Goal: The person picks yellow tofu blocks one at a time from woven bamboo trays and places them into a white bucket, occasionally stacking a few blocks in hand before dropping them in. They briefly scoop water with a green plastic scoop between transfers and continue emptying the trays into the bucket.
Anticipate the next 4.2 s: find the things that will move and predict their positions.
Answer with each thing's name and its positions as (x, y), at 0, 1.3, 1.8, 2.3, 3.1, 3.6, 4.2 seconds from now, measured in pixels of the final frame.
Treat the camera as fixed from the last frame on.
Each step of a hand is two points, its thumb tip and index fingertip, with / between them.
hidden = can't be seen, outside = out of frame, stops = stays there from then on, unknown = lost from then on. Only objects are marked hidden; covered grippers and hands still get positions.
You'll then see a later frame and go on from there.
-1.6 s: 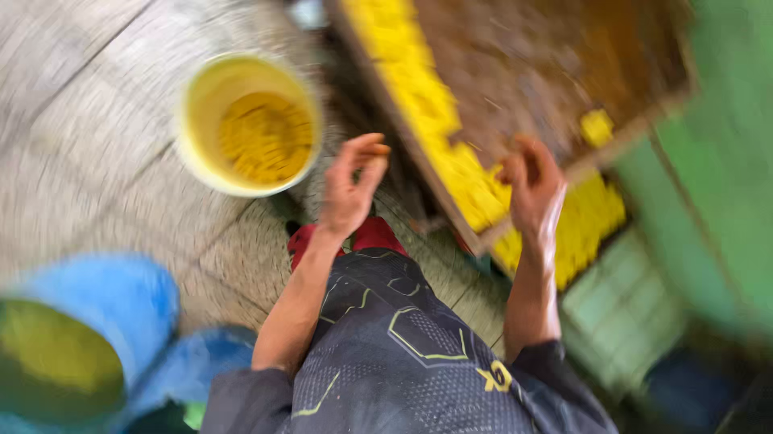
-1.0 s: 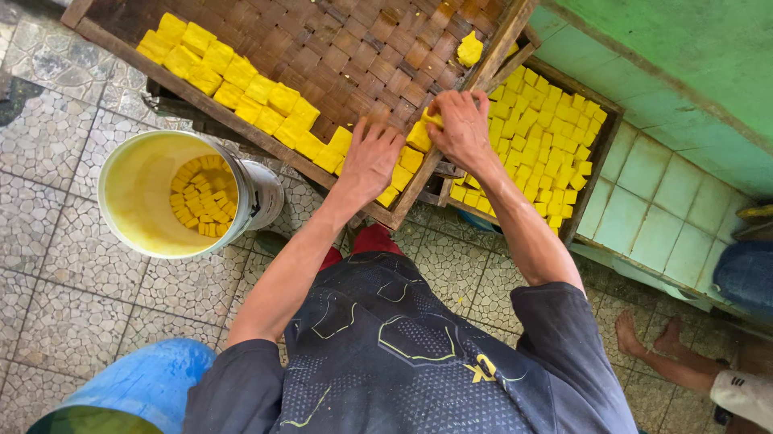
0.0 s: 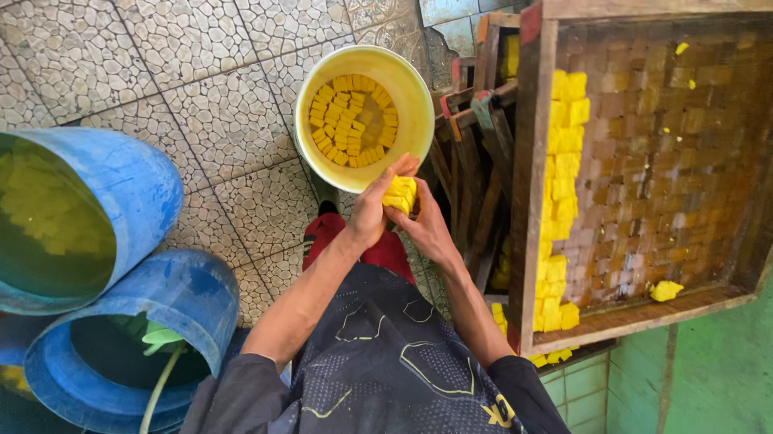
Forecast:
handful of yellow tofu blocks: (400, 194) (365, 123) (360, 104) (348, 112) (370, 145) (367, 140) (349, 150)
single yellow tofu block: (396, 203) (358, 127) (328, 126) (298, 148) (327, 184) (318, 179) (376, 197)
left hand: (386, 169)/(408, 154) (358, 135)/(356, 120) (333, 130)/(324, 117) (304, 150)/(293, 139) (330, 191)/(325, 176) (323, 186)/(317, 171) (376, 205)/(374, 189)
right hand: (386, 211)/(399, 177) (351, 105)/(363, 91) (342, 114)/(353, 104) (326, 105)/(336, 95) (364, 142)/(365, 132) (354, 131)/(361, 124) (497, 253)/(499, 246)

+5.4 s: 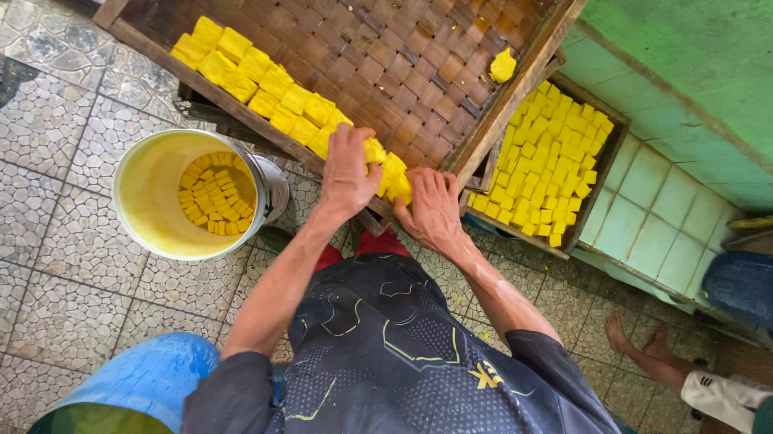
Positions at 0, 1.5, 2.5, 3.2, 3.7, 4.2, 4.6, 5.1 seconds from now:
handful of yellow tofu blocks: (391, 177) (193, 206) (161, 195) hidden hidden hidden hidden hidden
left hand: (370, 164)/(368, 133) (185, 202)/(188, 169) (183, 312)/(187, 303) outside outside outside (61, 337)/(42, 325) (106, 373)/(112, 366)
right hand: (397, 199)/(409, 168) (220, 200)/(201, 169) (169, 197)/(171, 188) (129, 271)/(116, 239) (110, 289)/(95, 253) unknown

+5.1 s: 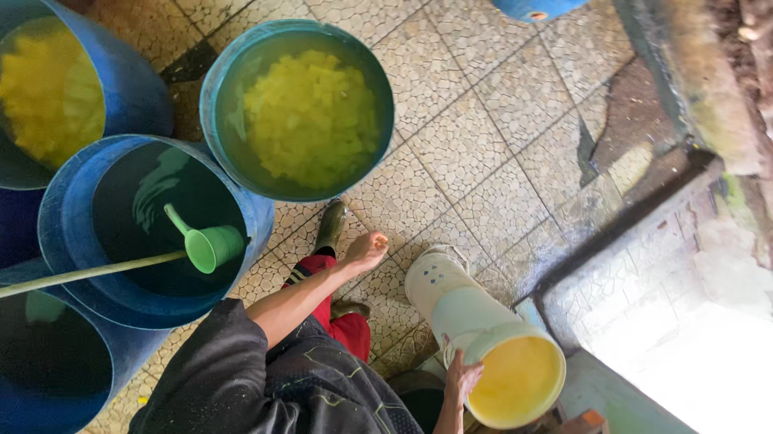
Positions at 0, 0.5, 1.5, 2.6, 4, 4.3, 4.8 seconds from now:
handful of yellow tofu blocks: outside outside outside outside (435, 339) (425, 334) hidden
left hand: (392, 242)/(391, 236) (437, 397)/(441, 390) outside outside (417, 347)/(413, 341) (364, 340)/(361, 337) (435, 353)/(437, 353)
right hand: (460, 332)/(494, 350) outside outside outside (476, 351)/(459, 350) (440, 343)/(448, 347) outside

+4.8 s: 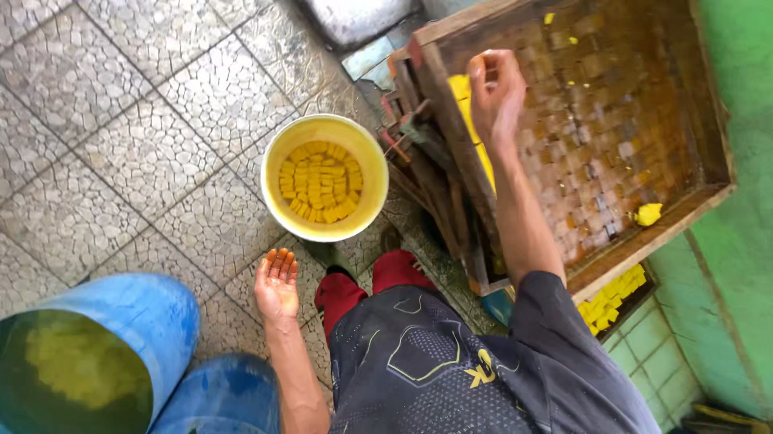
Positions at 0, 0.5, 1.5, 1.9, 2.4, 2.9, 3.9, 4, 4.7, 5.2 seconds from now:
handful of yellow tofu blocks: (461, 92) (449, 95) (469, 118) (449, 211) (436, 220) (414, 204) (330, 177) (333, 179) hidden hidden
handful of yellow tofu blocks: hidden (532, 242) (532, 242) (532, 242) (532, 242) (532, 242) (532, 242) (532, 242) (532, 242) (510, 213)
left hand: (262, 261)/(273, 251) (306, 265)/(313, 255) (441, 175)/(439, 162) (427, 200)/(441, 190) (409, 213)/(430, 199) (390, 200)/(400, 186) (251, 290)/(269, 271) (250, 321)/(265, 304) (282, 273)/(292, 263) (405, 256)/(412, 247)
right hand: (463, 72)/(462, 71) (441, 82)/(444, 60) (459, 145)/(456, 112) (461, 133)/(462, 115) (480, 167)/(472, 149) (503, 163)/(504, 126) (313, 181)/(319, 175) (324, 189)/(328, 177) (366, 191)/(370, 179) (495, 206)/(492, 191)

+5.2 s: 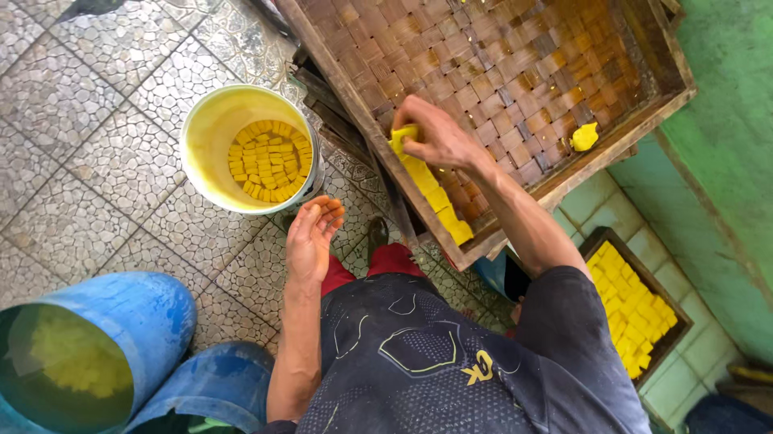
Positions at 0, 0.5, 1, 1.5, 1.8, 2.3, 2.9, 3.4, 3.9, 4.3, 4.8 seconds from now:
handful of yellow tofu blocks: (408, 145) (423, 173) (395, 222) (393, 224) (391, 204) (292, 194) (214, 171) (225, 164) hidden hidden hidden
single yellow tofu block: (460, 233) (460, 233) (460, 233) (460, 233) (460, 233) (460, 233) (460, 233) (460, 233) (460, 233) (465, 244) (300, 173)
left hand: (313, 208)/(324, 199) (362, 213)/(373, 204) (361, 204)/(384, 194) (367, 204)/(379, 201) (365, 193)/(386, 183) (266, 189)/(298, 158) (186, 264)/(197, 252) (182, 276)/(197, 267) (237, 219)/(252, 212) (294, 242)/(301, 244) (290, 280)/(292, 282)
right hand: (408, 145)/(400, 128) (420, 177)/(409, 152) (425, 183)/(421, 167) (453, 220)/(440, 201) (464, 235)/(449, 211) (333, 217)/(338, 173) (222, 178)/(213, 154) (235, 171)/(217, 147) (459, 202)/(453, 183) (463, 254)/(463, 239) (310, 179)/(305, 169)

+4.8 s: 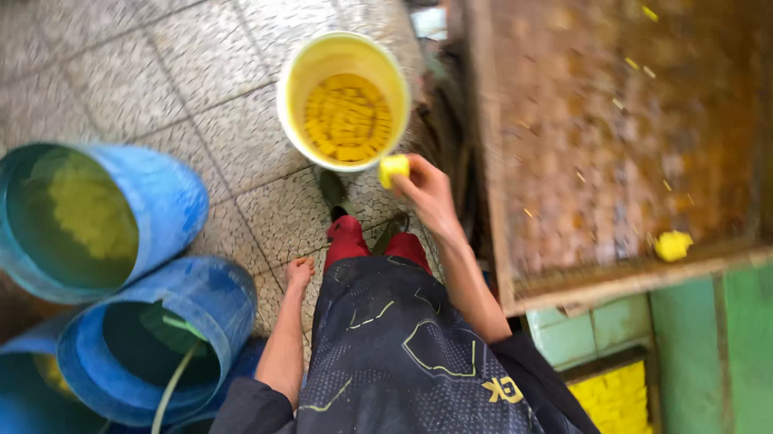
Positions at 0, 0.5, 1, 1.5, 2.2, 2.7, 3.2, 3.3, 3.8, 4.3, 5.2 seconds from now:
woven bamboo tray with wooden frame: (628, 127) (628, 127) (628, 127) (628, 127) (638, 100) (604, 82) (531, 56) (469, 67) (125, 298) (207, 293) (182, 330)
misshapen yellow tofu piece: (673, 246) (673, 246) (673, 246) (669, 256) (446, 165) hidden hidden hidden hidden (188, 397) (179, 400)
single yellow tofu block: (394, 171) (311, 94) hidden hidden hidden hidden hidden hidden hidden hidden hidden
left hand: (317, 244)/(317, 246) (261, 265)/(265, 266) (267, 229)/(270, 232) (466, 208)/(473, 189) (460, 128)/(452, 131) (476, 98)/(439, 100) (330, 183)/(313, 173) (277, 220)/(245, 191) (201, 330)/(211, 335) (153, 395)/(172, 373) (146, 391)/(163, 383)
right hand: (396, 177)/(395, 165) (307, 109)/(300, 94) (371, 138)/(370, 113) (651, 251)/(674, 244) outside unknown

